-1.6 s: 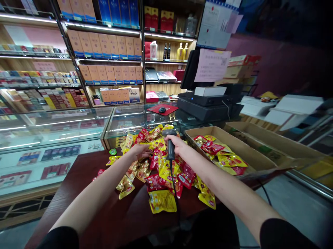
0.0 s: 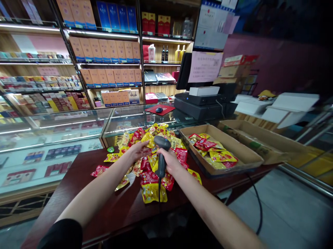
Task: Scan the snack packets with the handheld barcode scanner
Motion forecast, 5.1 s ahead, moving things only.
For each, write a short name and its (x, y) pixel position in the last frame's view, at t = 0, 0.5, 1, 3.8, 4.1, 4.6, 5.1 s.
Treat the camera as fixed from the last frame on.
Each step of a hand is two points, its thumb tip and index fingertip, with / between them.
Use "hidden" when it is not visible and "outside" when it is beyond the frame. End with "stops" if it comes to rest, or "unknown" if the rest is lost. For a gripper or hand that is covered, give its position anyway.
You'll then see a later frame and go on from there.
handheld barcode scanner: (162, 151) (160, 171) (158, 175) hidden (149, 145) (150, 143) (162, 144)
yellow snack packet: hidden hidden hidden (139, 147) (139, 147) (139, 143) (147, 139)
left hand: (149, 141)/(147, 141) (148, 141)/(143, 140) (150, 144)/(145, 143) (135, 145)/(134, 144) (139, 147)/(138, 146) (139, 143)/(138, 142) (148, 139)/(145, 138)
right hand: (158, 151)/(158, 151) (152, 172)/(154, 171) (151, 176)/(154, 177) unknown

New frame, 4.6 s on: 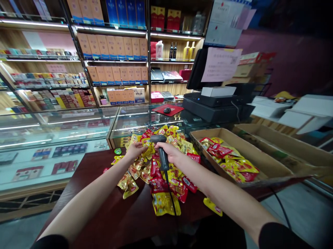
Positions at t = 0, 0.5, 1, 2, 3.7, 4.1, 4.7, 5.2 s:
handheld barcode scanner: (161, 148) (178, 152) (177, 170) (181, 166) hidden (162, 146) (158, 149) (169, 153)
yellow snack packet: (148, 147) (158, 143) (162, 147) (161, 150) hidden hidden hidden hidden
red snack packet: hidden hidden hidden hidden hidden (145, 140) (149, 145) (158, 148)
left hand: (149, 148)/(147, 146) (159, 144)/(156, 142) (164, 148)/(158, 145) (164, 152)/(159, 148) (162, 138)/(160, 137) (142, 143)/(141, 141) (151, 150)/(151, 147) (159, 147)/(156, 147)
right hand: (156, 147)/(157, 147) (170, 151)/(169, 148) (169, 171)/(170, 173) (173, 164)/(172, 161) unknown

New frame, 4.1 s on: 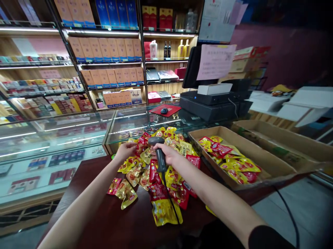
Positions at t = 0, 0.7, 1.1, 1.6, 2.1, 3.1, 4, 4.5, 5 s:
handheld barcode scanner: (159, 150) (155, 153) (167, 157) (178, 164) (169, 169) (171, 171) (192, 154) (200, 152) (208, 150)
red snack packet: (142, 144) (146, 150) (155, 152) (161, 155) (157, 151) (156, 152) (174, 153) (236, 151) hidden
left hand: (139, 147)/(138, 145) (149, 154)/(148, 151) (156, 151)/(154, 151) (163, 152)/(160, 152) (159, 152)/(154, 150) (160, 153)/(157, 151) (176, 150)/(171, 150) (226, 149)/(220, 148) (178, 150)/(176, 147)
right hand: (154, 149)/(154, 148) (151, 150)/(150, 150) (163, 154)/(160, 150) (172, 164)/(171, 163) (161, 170)/(161, 173) (163, 171)/(165, 178) (185, 151)/(185, 150) unknown

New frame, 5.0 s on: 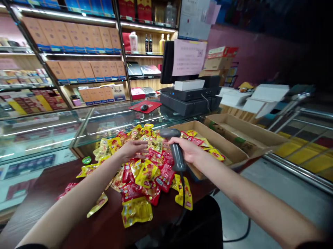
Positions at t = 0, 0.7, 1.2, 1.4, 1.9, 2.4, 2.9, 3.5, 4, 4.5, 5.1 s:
handheld barcode scanner: (174, 145) (137, 160) (140, 158) (140, 153) (140, 149) (137, 154) (137, 160) (136, 161) (143, 156) (166, 145) (212, 144)
red snack packet: hidden (126, 170) (124, 163) (125, 153) (128, 152) (127, 153) (127, 146) (127, 146) (128, 152) (147, 146) (199, 143)
left hand: (148, 147)/(148, 144) (123, 164)/(125, 160) (123, 159)/(121, 158) (120, 151)/(118, 150) (121, 152)/(123, 150) (127, 151)/(127, 147) (129, 144)/(128, 141) (129, 149)/(130, 142) (129, 150)/(129, 147) (141, 143)/(143, 144) (184, 140)/(184, 141)
right hand: (169, 144)/(166, 142) (131, 160)/(131, 156) (134, 157)/(134, 153) (136, 149)/(134, 149) (136, 147)/(133, 145) (131, 156)/(131, 151) (128, 161)/(129, 164) (128, 163)/(130, 167) (137, 155)/(136, 153) (160, 142)/(156, 141) (206, 140)/(199, 136)

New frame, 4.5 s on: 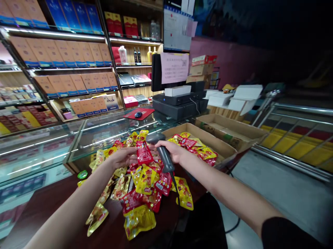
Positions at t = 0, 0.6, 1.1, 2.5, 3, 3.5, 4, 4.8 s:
handheld barcode scanner: (162, 149) (203, 143) (153, 156) (128, 175) (138, 164) (145, 160) (139, 166) (134, 169)
red snack packet: (144, 151) (192, 144) hidden hidden hidden hidden hidden hidden
gold snack packet: (121, 186) (121, 186) (121, 186) (116, 178) (127, 167) (130, 156) (124, 146) (123, 144)
left hand: (138, 149)/(140, 150) (178, 142)/(179, 143) (131, 154)/(133, 154) (118, 178)/(116, 172) (126, 165)/(125, 161) (129, 153)/(127, 153) (125, 142)/(121, 140) (125, 142)/(122, 140)
right hand: (156, 146)/(152, 146) (197, 140)/(191, 137) (148, 155)/(144, 152) (123, 175)/(122, 170) (132, 165)/(131, 161) (139, 162)/(140, 160) (130, 170)/(132, 171) (126, 173)/(128, 176)

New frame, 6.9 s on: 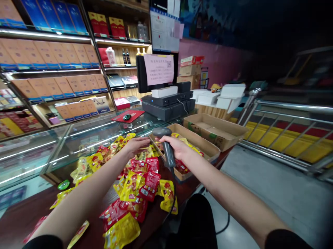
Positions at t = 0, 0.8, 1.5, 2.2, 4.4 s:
handheld barcode scanner: (166, 143) (94, 181) (106, 185) hidden (116, 182)
gold snack packet: hidden (69, 201) (80, 193) (103, 182) (99, 163)
left hand: (151, 141)/(149, 139) (75, 182)/(78, 178) (86, 197)/(88, 193) (111, 178)/(111, 178) (105, 160)/(103, 159)
right hand: (157, 142)/(155, 141) (86, 182)/(87, 183) (99, 184)/(98, 185) unknown

